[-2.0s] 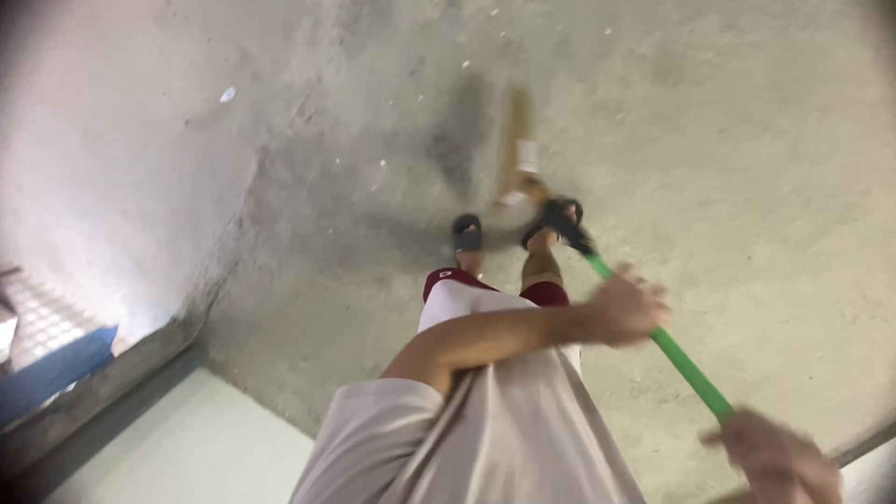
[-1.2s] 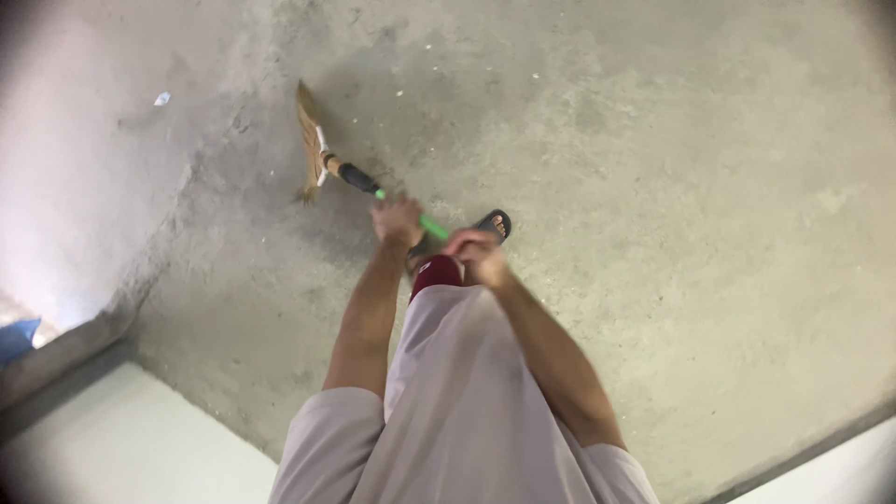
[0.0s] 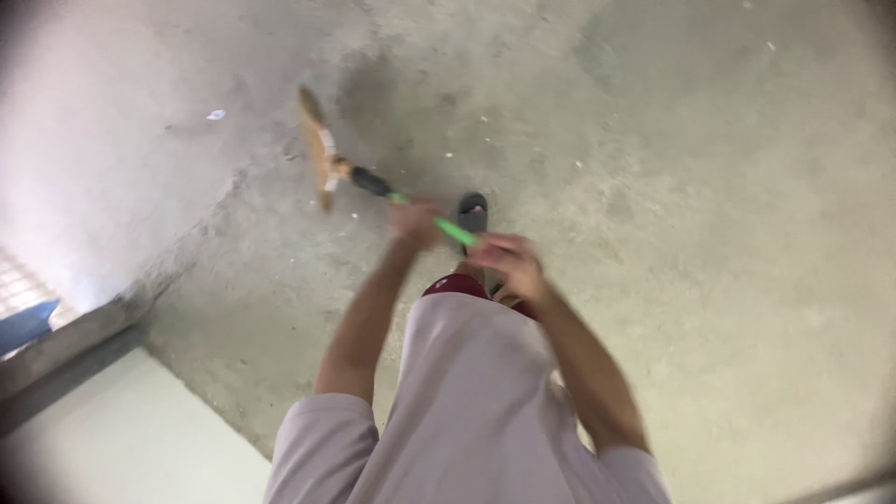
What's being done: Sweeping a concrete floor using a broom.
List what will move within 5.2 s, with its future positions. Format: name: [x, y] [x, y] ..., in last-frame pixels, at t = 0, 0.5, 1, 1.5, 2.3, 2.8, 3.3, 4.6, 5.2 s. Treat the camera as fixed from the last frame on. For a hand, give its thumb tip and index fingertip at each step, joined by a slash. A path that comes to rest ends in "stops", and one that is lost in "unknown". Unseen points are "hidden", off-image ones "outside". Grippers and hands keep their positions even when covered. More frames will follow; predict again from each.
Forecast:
grass broom with green handle: [391, 195] [749, 213] [527, 136] outside outside [452, 61] [567, 138] [321, 203] [75, 264]
left hand: [439, 231]/[443, 219] [775, 300]/[768, 292] [556, 180]/[548, 168] [893, 89]/[882, 78] [388, 10]/[376, 20] outside/[492, 0] [540, 80]/[544, 131] [319, 163]/[323, 151] outside
right hand: [488, 251]/[476, 245] [826, 408]/[824, 396] [624, 197]/[613, 200] outside outside outside [533, 99]/[542, 92] [278, 167]/[285, 170] [51, 192]/[36, 170]

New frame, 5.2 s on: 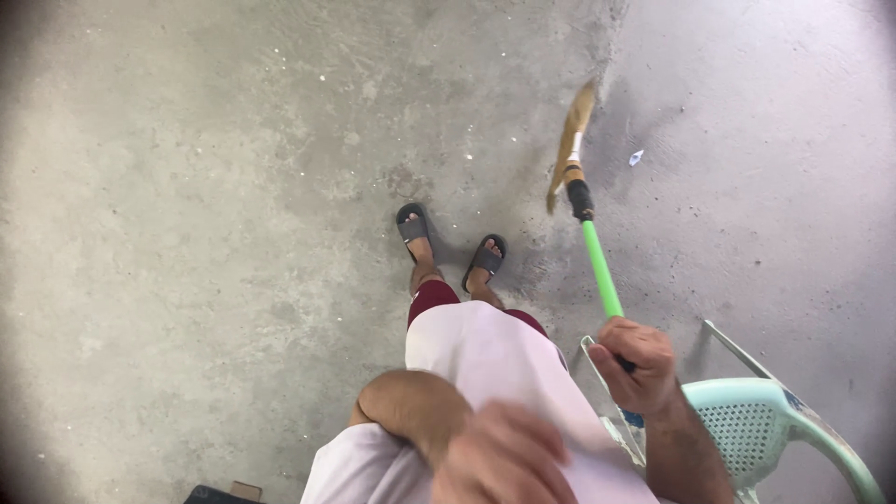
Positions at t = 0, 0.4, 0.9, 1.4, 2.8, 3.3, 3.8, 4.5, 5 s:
grass broom with green handle: [587, 221] [387, 203] [299, 161] [556, 95] outside outside outside outside outside
right hand: [592, 343]/[604, 359] [432, 309]/[453, 323] [351, 201]/[364, 210] [521, 170]/[535, 184] outside outside outside outside outside

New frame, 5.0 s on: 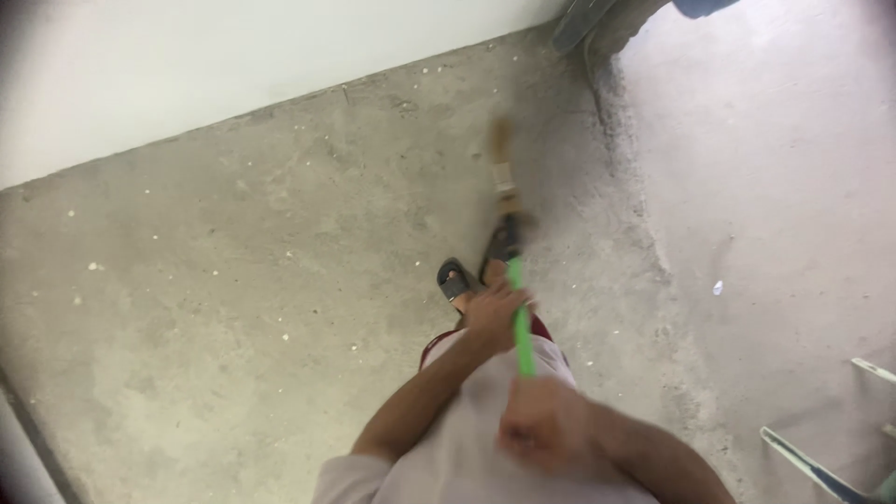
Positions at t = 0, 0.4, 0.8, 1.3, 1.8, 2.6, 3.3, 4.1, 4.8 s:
grass broom with green handle: [514, 259] [364, 250] [518, 139] [544, 103] [622, 126] [598, 101] [571, 310] [516, 406] [638, 389]
left hand: [533, 307]/[527, 297] [409, 250]/[393, 254] [544, 178]/[531, 171] [547, 171]/[537, 166] [568, 197]/[571, 190] [557, 161]/[553, 153] [497, 367]/[521, 344] [456, 393]/[463, 383] [562, 410]/[570, 412]
right hand: [506, 430]/[519, 427] [419, 288]/[434, 291] [532, 201]/[541, 211] [548, 182]/[555, 203] [582, 198]/[584, 223] [595, 148]/[581, 164] [492, 412]/[485, 416] [491, 419]/[485, 413] [573, 447]/[563, 442]

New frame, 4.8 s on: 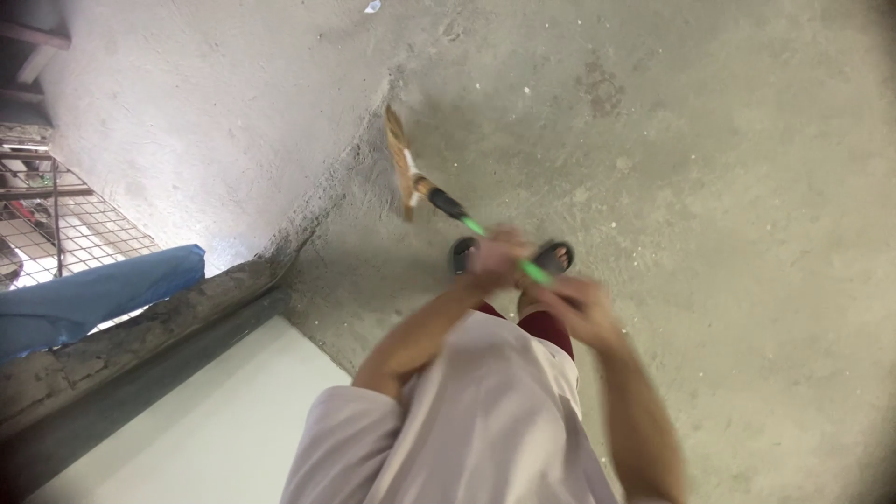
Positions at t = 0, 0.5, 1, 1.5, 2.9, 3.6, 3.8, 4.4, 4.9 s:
grass broom with green handle: [465, 218] [734, 230] [558, 153] [744, 88] outside outside outside outside outside
left hand: [532, 262]/[530, 255] [751, 308]/[738, 303] [583, 196]/[577, 192] [782, 181]/[777, 171] outside outside outside outside outside
right hand: [543, 301]/[544, 307] [763, 333]/[757, 335] [595, 210]/[600, 218] [838, 184]/[841, 201] outside outside outside outside outside

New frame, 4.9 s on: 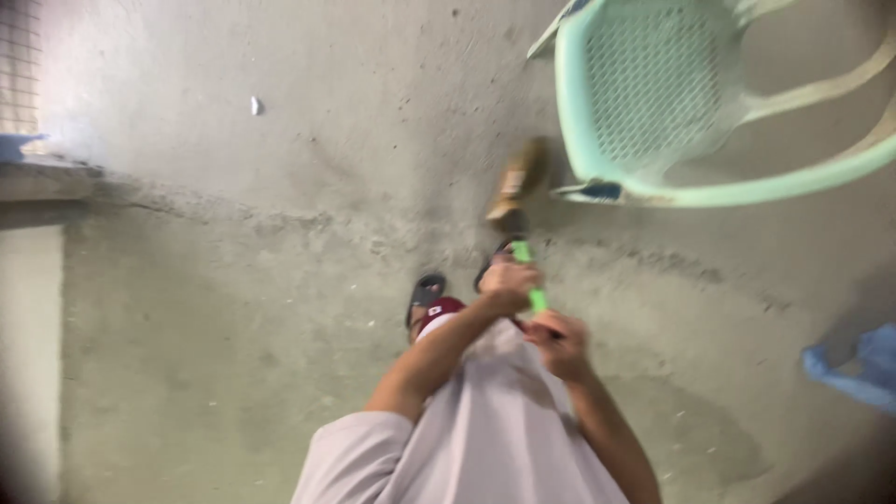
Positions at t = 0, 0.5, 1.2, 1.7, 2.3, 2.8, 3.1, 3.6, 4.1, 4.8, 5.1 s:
grass broom with green handle: [518, 242] [464, 185] [395, 103] outside outside outside outside outside outside outside outside
left hand: [529, 292]/[533, 282] [525, 230]/[518, 225] [430, 170]/[429, 150] [580, 38]/[573, 27] outside outside outside outside outside outside outside
right hand: [529, 322]/[529, 329] [571, 263]/[573, 275] [404, 157]/[426, 170] [571, 16]/[600, 17] outside outside outside outside outside outside outside

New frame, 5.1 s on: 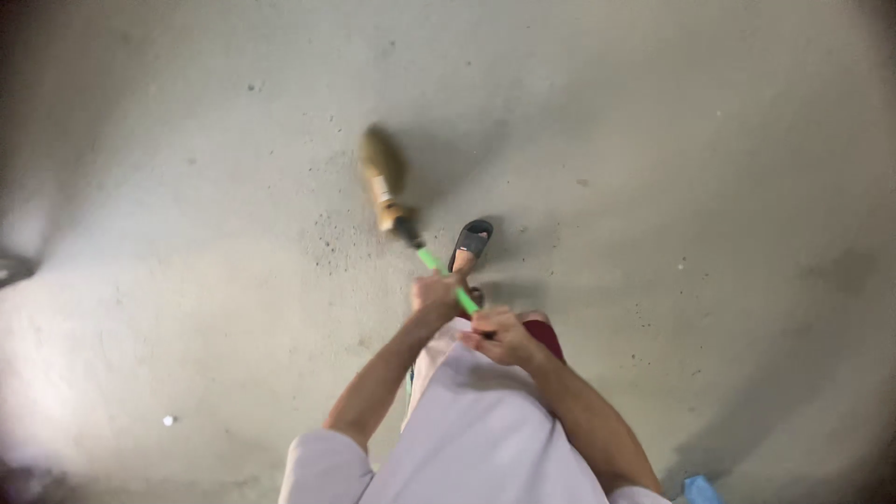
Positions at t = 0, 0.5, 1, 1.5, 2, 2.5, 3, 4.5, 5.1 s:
grass broom with green handle: [421, 249] [463, 251] [524, 171] [483, 209] [572, 139] [438, 240] outside outside outside
left hand: [460, 299]/[453, 288] [549, 262]/[544, 255] [582, 202]/[573, 195] [559, 182]/[555, 187] [633, 176]/[629, 170] [513, 222]/[501, 221] [677, 54]/[674, 51] outside outside
right hand: [461, 337]/[483, 340] [630, 311]/[641, 307] [604, 216]/[615, 223] [623, 176]/[634, 182] [672, 193]/[677, 199] [549, 209]/[559, 215] [714, 74]/[725, 88] outside outside

